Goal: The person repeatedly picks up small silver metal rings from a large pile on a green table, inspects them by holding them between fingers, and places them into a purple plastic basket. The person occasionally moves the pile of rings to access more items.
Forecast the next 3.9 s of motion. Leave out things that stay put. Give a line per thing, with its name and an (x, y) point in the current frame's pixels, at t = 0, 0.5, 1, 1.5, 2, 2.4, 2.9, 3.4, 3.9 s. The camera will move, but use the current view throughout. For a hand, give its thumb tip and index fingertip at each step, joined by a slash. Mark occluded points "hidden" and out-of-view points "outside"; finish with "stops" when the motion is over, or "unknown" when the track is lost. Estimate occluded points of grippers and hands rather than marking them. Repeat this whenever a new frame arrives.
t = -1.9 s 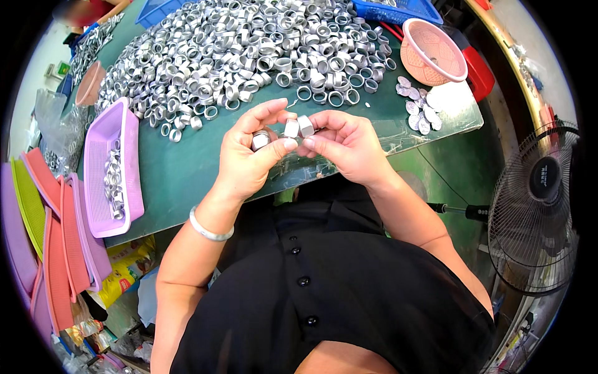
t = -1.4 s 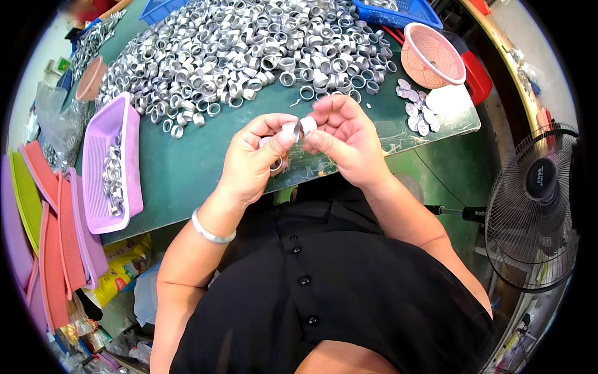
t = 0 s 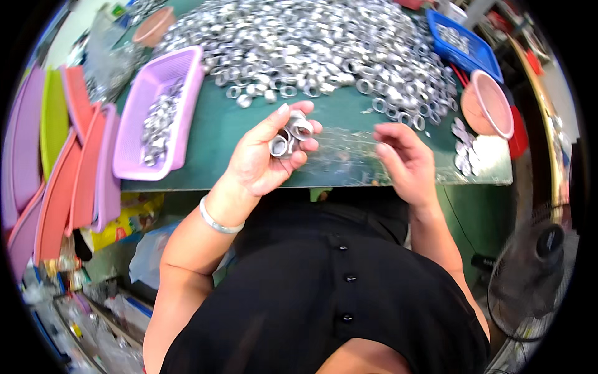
silver metal ring: hidden hidden hidden (376, 112) (371, 126) (372, 119) (363, 131) (362, 127) (361, 122)
silver metal ring: hidden hidden (389, 100) (395, 120) (390, 130) (396, 122) hidden hidden hidden
silver metal ring: hidden hidden hidden hidden hidden hidden hidden (413, 108) (400, 123)
left hand: (280, 106)/(304, 106) (159, 88)/(151, 73) (378, 119)/(374, 97) (372, 126)/(376, 92) (368, 140)/(368, 94) (362, 111)/(374, 118) (378, 111)/(379, 115) (392, 115)/(382, 110) (387, 132)/(385, 104)
right hand: (376, 149)/(377, 131) (397, 127)/(397, 114) (393, 107)/(396, 102) (393, 135)/(397, 113) (383, 143)/(408, 102) (411, 123)/(401, 103) (414, 114)/(410, 97) (413, 121)/(414, 113) (401, 141)/(405, 135)

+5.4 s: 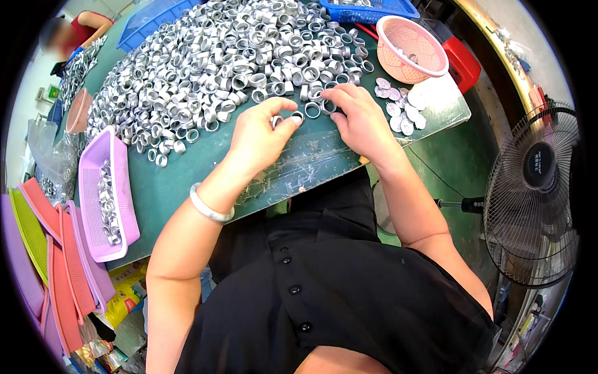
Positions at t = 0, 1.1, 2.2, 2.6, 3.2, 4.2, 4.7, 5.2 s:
pile of silver metal rings: (226, 64) (226, 64) (226, 64) (226, 64) (226, 64) (212, 61) (210, 67) (201, 81)
handful of silver rings: (277, 122) (269, 135) (278, 152) (282, 155) (95, 159) hidden hidden hidden
silver metal ring: (297, 118) (291, 124) (289, 124) (285, 133) hidden hidden hidden hidden
silver metal ring: (328, 106) (325, 118) (316, 116) (307, 124) hidden hidden hidden hidden
left hand: (300, 125)/(292, 111) (290, 139)/(290, 121) (274, 110)/(294, 129) (274, 107)/(297, 126) (105, 150)/(107, 149) (224, 167)/(211, 133) (245, 166)/(235, 131) (259, 155)/(248, 138)
right hand: (336, 114)/(328, 95) (333, 126)/(324, 109) (330, 109)/(315, 118) (312, 122)/(305, 121) (339, 104)/(333, 88) (256, 119)/(264, 90) (315, 56)/(327, 40) (302, 106)/(303, 82)

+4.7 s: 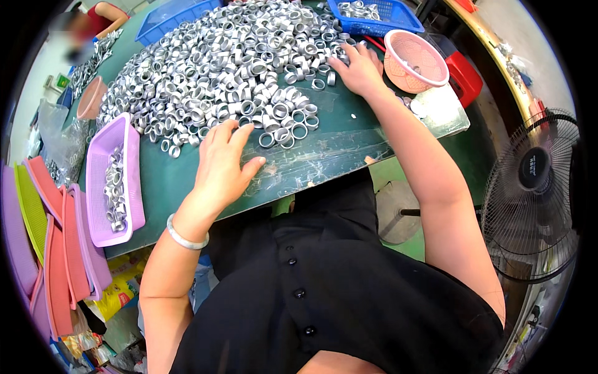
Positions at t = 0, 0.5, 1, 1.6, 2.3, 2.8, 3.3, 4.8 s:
silver metal ring: hidden hidden (254, 139) (257, 138) (253, 146) (259, 166) hidden hidden
silver metal ring: hidden hidden hidden (269, 137) (275, 140) (263, 153) hidden hidden
silver metal ring: hidden hidden hidden hidden hidden hidden (282, 135) (268, 140)
left hand: (256, 161)/(249, 127) (270, 152)/(261, 135) (260, 149)/(254, 133) (262, 147)/(257, 129) (229, 132)/(256, 153) (242, 137)/(270, 143) (293, 146)/(282, 138) (247, 121)/(274, 146)
right hand: (325, 64)/(337, 50) (312, 108)/(314, 87) (285, 110)/(283, 104) (276, 149)/(262, 124) (289, 134)/(270, 126) (279, 146)/(270, 119) (302, 145)/(305, 131) (308, 131)/(291, 119)

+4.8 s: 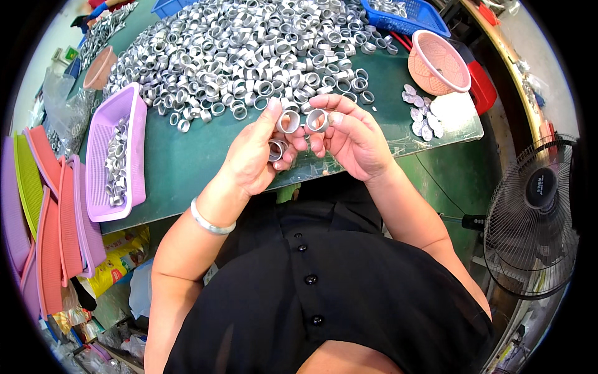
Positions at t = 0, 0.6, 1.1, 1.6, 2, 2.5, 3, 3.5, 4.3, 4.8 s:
handful of silver rings: (275, 150) (276, 147) (279, 133) (288, 131) (282, 132) (286, 146) (285, 154) (175, 152) hidden hidden
silver metal ring: hidden (303, 132) (302, 132) (304, 123) (308, 119) (296, 114) hidden hidden hidden hidden
silver metal ring: hidden (333, 111) (333, 113) (330, 115) (321, 119) (321, 114) (286, 136) hidden hidden hidden
left hand: (268, 99)/(294, 128) (274, 108)/(290, 111) (300, 134)/(288, 134) (308, 136)/(304, 117) (308, 136)/(306, 106) (276, 95)/(295, 120) (274, 108)/(296, 121) (160, 129)/(171, 127) (312, 111)/(316, 89) (341, 105)/(351, 93)
right hand: (332, 117)/(315, 102) (333, 104)/(329, 88) (344, 120)/(342, 114) (335, 126)/(333, 107) (326, 132)/(320, 109) (340, 109)/(321, 115) (296, 150)/(293, 126) (282, 155)/(273, 133) (368, 108)/(369, 89) (372, 115)/(369, 97)

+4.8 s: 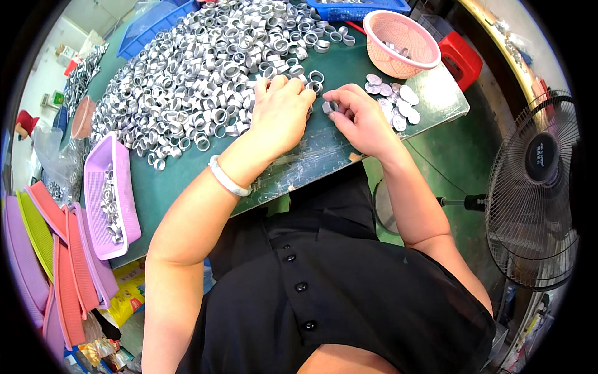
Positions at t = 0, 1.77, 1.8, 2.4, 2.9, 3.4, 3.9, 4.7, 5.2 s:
silver metal ring: hidden hidden hidden (281, 132) (269, 135) (262, 153) hidden hidden hidden
silver metal ring: hidden hidden hidden (291, 128) (287, 135) (280, 142) hidden hidden hidden
handful of silver rings: hidden hidden hidden (257, 150) (248, 156) (264, 175) (252, 133) (246, 160) (246, 167)
silver metal ring: hidden hidden hidden hidden hidden hidden (263, 125) (261, 134) (255, 138)
silver metal ring: hidden hidden hidden (278, 115) (278, 115) (278, 115) (281, 114) (269, 133) (263, 141)
left hand: (302, 113)/(309, 98) (281, 132)/(274, 127) (282, 132)/(274, 128) (287, 145)/(283, 137) (273, 142)/(271, 133) (243, 129)/(277, 142) (263, 132)/(257, 131) (253, 137)/(260, 135) (251, 135)/(262, 141)
right hand: (334, 116)/(328, 99) (295, 124)/(301, 111) (294, 125)/(300, 111) (298, 137)/(289, 119) (296, 142)/(286, 127) (287, 148)/(277, 142) (284, 122)/(290, 107) (279, 147)/(270, 124) (278, 151)/(264, 128)

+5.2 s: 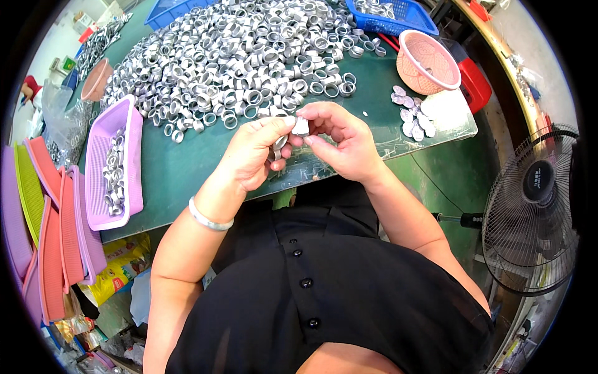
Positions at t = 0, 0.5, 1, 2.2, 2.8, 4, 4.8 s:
handful of silver rings: (277, 150) (265, 157) (264, 162) hidden hidden hidden hidden
silver metal ring: (290, 123) (279, 143) hidden hidden hidden hidden hidden
silver metal ring: (301, 126) (316, 127) hidden hidden hidden hidden hidden
silver metal ring: hidden hidden hidden (265, 119) (259, 131) hidden hidden
silver metal ring: hidden hidden hidden (299, 122) (274, 130) hidden hidden
silver metal ring: hidden hidden hidden hidden hidden (293, 103) (288, 119)
left hand: (287, 120)/(296, 127) (264, 132)/(295, 134) (255, 132)/(274, 135) (259, 125)/(258, 117) (266, 146)/(259, 115) (279, 125)/(272, 119) (267, 118)/(272, 112)
right hand: (311, 139)/(303, 114) (335, 130)/(309, 109) (283, 158)/(270, 138) (299, 130)/(295, 109) (286, 143)/(274, 114) (302, 109)/(298, 102) (292, 130)/(283, 107)

